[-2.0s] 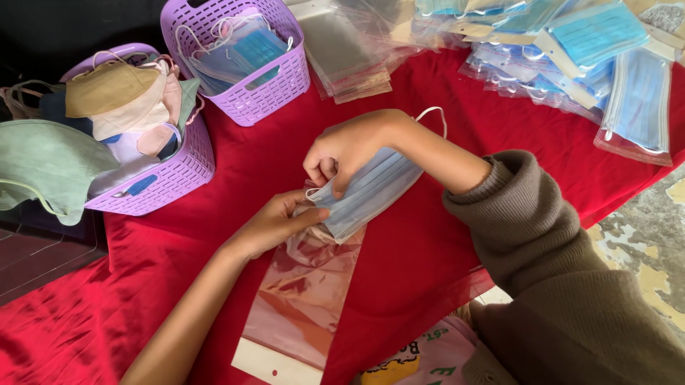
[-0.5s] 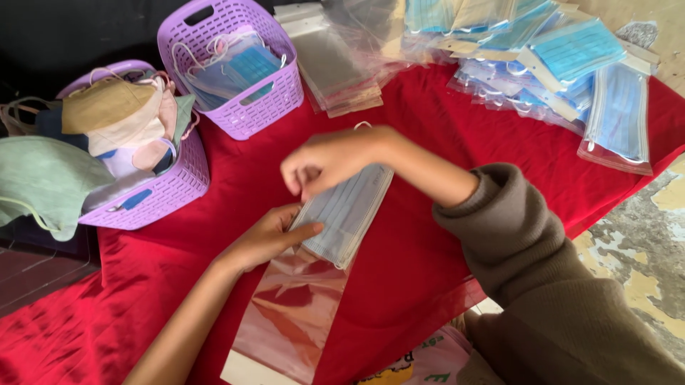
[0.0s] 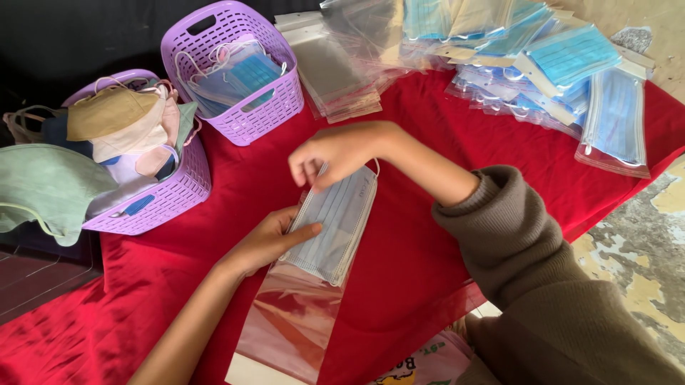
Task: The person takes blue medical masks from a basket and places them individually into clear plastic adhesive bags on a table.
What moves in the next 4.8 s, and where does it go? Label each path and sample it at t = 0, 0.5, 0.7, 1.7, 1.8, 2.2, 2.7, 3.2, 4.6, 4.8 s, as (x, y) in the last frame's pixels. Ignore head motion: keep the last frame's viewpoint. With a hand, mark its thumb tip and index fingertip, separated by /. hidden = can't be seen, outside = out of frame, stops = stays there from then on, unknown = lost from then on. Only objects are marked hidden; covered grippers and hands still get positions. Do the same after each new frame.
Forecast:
pale blue medical mask: (332, 222) (317, 226) (313, 220) (311, 206) (310, 205) (313, 202) (307, 217) (300, 228) (310, 176) (311, 175)
clear plastic bag with white header: (300, 289) (296, 286) (296, 285) (302, 262) (301, 259) (306, 253) (303, 252) (300, 244) (306, 181) (307, 181)
left hand: (325, 224)/(327, 225) (316, 216)/(319, 213) (315, 211)/(317, 207) (306, 192)/(309, 191) (304, 191)/(307, 191) (310, 200)/(311, 192) (301, 192)/(302, 186) (289, 181)/(290, 172) (327, 218)/(303, 177) (329, 220)/(308, 178)
right hand: (313, 191)/(302, 187) (300, 182)/(284, 164) (301, 167)/(291, 140) (311, 179)/(301, 158) (307, 176)/(300, 157) (308, 161)/(293, 146) (301, 175)/(288, 169) (285, 177)/(282, 162) (298, 172)/(277, 149) (299, 173)/(280, 149)

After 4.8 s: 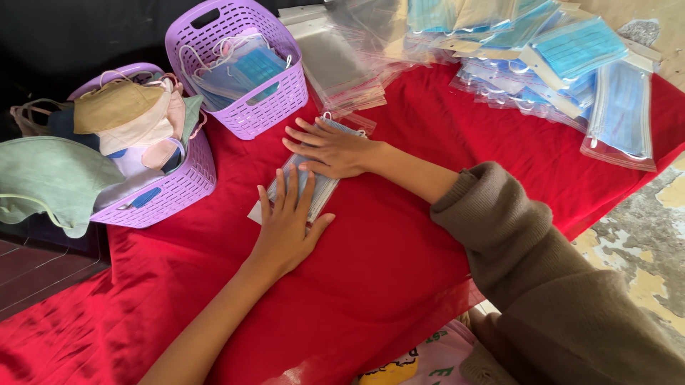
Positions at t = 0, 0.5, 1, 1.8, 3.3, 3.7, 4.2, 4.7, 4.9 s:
pale blue medical mask: (316, 171) (351, 170) (440, 10) (459, 10) stops
clear plastic bag with white header: (311, 176) (341, 173) (440, 10) (459, 10) stops
turquoise medical mask: (258, 67) (258, 67) (258, 67) (258, 67) hidden (385, 245) stops
clear plastic bag with white header: hidden hidden hidden hidden hidden (340, 65) (340, 80) (349, 153) (333, 162)
right hand: (304, 168)/(285, 146) (362, 140)/(348, 138) (467, 24)/(468, 15) (410, 112)/(413, 122) (382, 104)/(368, 88) (363, 101)/(362, 98) (356, 105)/(352, 108) (369, 110)/(364, 107) (365, 126)/(348, 108)

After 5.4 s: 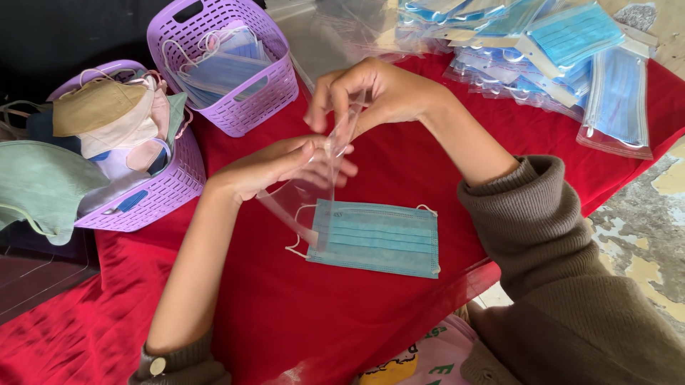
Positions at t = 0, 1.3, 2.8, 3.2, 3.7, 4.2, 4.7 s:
turquoise medical mask: (374, 238) (374, 238) (362, 227) (349, 205) (377, 121) (364, 129) (360, 125)
clear plastic bag with white header: (316, 176) (259, 248) (280, 247) (280, 246) (285, 233) (312, 233) (312, 216)
left hand: (315, 145)/(349, 146) (265, 173)/(301, 163) (276, 213)/(279, 207) (274, 206)/(281, 197) (268, 200)/(287, 190) (285, 208)/(304, 196) (294, 178)/(306, 168)
right hand: (341, 144)/(343, 133) (312, 209)/(315, 200) (318, 197)/(314, 189) (319, 158)/(317, 153) (338, 85)/(339, 81) (310, 112)/(312, 113) (315, 111)/(316, 110)

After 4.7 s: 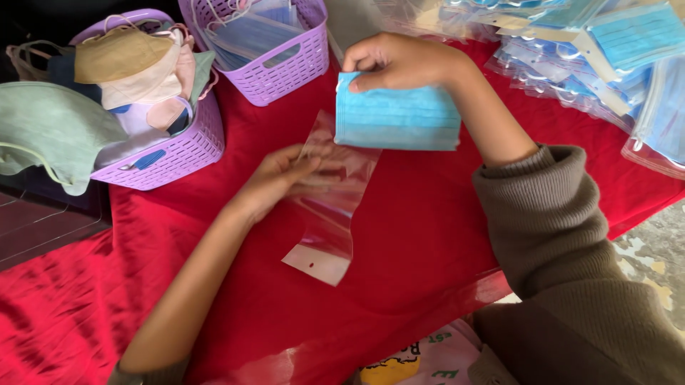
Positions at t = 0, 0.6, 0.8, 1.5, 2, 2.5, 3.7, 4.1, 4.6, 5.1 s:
turquoise medical mask: (397, 112) (402, 103) (394, 109) (390, 126) (370, 130) (370, 110) (347, 140) (341, 144) (356, 139) (368, 157)
clear plastic bag with white header: (332, 201) (332, 184) (333, 184) (334, 188) (336, 190) (337, 181) (345, 155) (341, 151) (352, 149) (365, 164)
left hand: (319, 160)/(331, 150) (336, 140)/(347, 132) (337, 137)/(345, 133) (336, 140)/(346, 136) (338, 140)/(343, 139) (334, 135)/(343, 126) (330, 105)/(334, 86) (316, 94)/(321, 74) (322, 110)/(308, 81) (384, 167)/(350, 118)
right hand: (350, 92)/(350, 91) (361, 82)/(359, 80) (350, 86)/(350, 77) (353, 131)/(354, 111) (345, 115)/(323, 102) (375, 77)/(391, 62) (338, 82)/(338, 73) (330, 84)/(325, 77) (365, 74)/(366, 76) (346, 131)/(352, 139)

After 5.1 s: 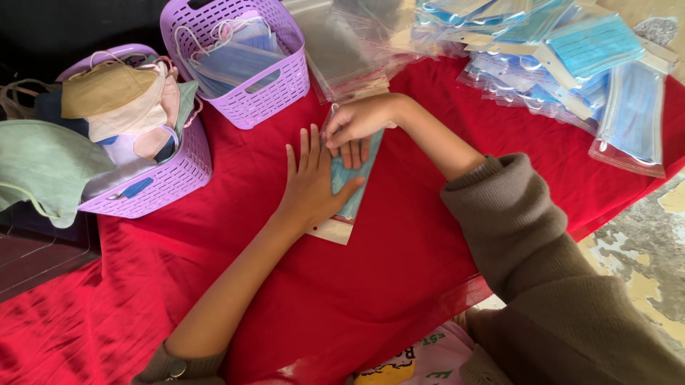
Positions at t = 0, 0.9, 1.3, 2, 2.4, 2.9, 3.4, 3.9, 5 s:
turquoise medical mask: (349, 169) (363, 175) (398, 120) outside outside outside outside hidden hidden
clear plastic bag with white header: (346, 176) (360, 181) (391, 125) outside outside outside outside hidden hidden
pale blue medical mask: hidden hidden hidden (239, 60) (239, 60) (239, 60) (239, 60) (257, 58) (357, 200)
left hand: (366, 178)/(331, 133) (363, 180)/(342, 119) (256, 121)/(300, 106) (268, 120)/(305, 109) (282, 123)/(310, 113) (296, 122)/(306, 112) (228, 82)/(248, 72) (229, 85)/(262, 77) (320, 185)/(331, 179)
right hand: (328, 146)/(334, 153) (357, 145)/(349, 131) (412, 92)/(406, 85) (526, 3)/outside (401, 72)/(406, 81) (385, 113)/(393, 121) (391, 99)/(393, 114) (390, 103)/(392, 118) (369, 83)/(358, 70)

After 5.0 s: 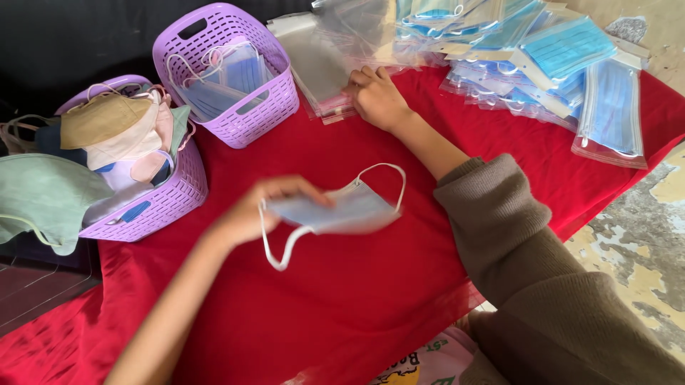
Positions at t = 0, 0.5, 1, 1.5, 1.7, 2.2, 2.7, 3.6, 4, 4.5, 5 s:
pale blue medical mask: (337, 211) (333, 225) (333, 225) (333, 225) (333, 225) (333, 225) (333, 225) (352, 212) (350, 172) (341, 169) (371, 146)
clear plastic bag with white header: (319, 66) (326, 67) (346, 152) (340, 163) (339, 161) (316, 172) (191, 127) (267, 221) (260, 211) (266, 194) (282, 191)
left hand: (306, 198)/(317, 191) (265, 200)/(306, 167) (313, 151)/(333, 128) (324, 159)/(336, 164) (325, 162)/(332, 166) (304, 175)/(331, 155) (197, 123)/(211, 121) (249, 215)/(268, 213) (277, 184)/(280, 194) (280, 156)/(283, 159) (299, 143)/(302, 146)
right hand: (354, 96)/(342, 85) (350, 94)/(356, 92) (333, 113)/(342, 111) (358, 122)/(316, 79) (353, 123)/(312, 77) (342, 136)/(313, 109) (297, 120)/(276, 123) (323, 219)/(307, 212) (324, 162)/(310, 158) (311, 167)/(302, 152) (335, 145)/(321, 126)

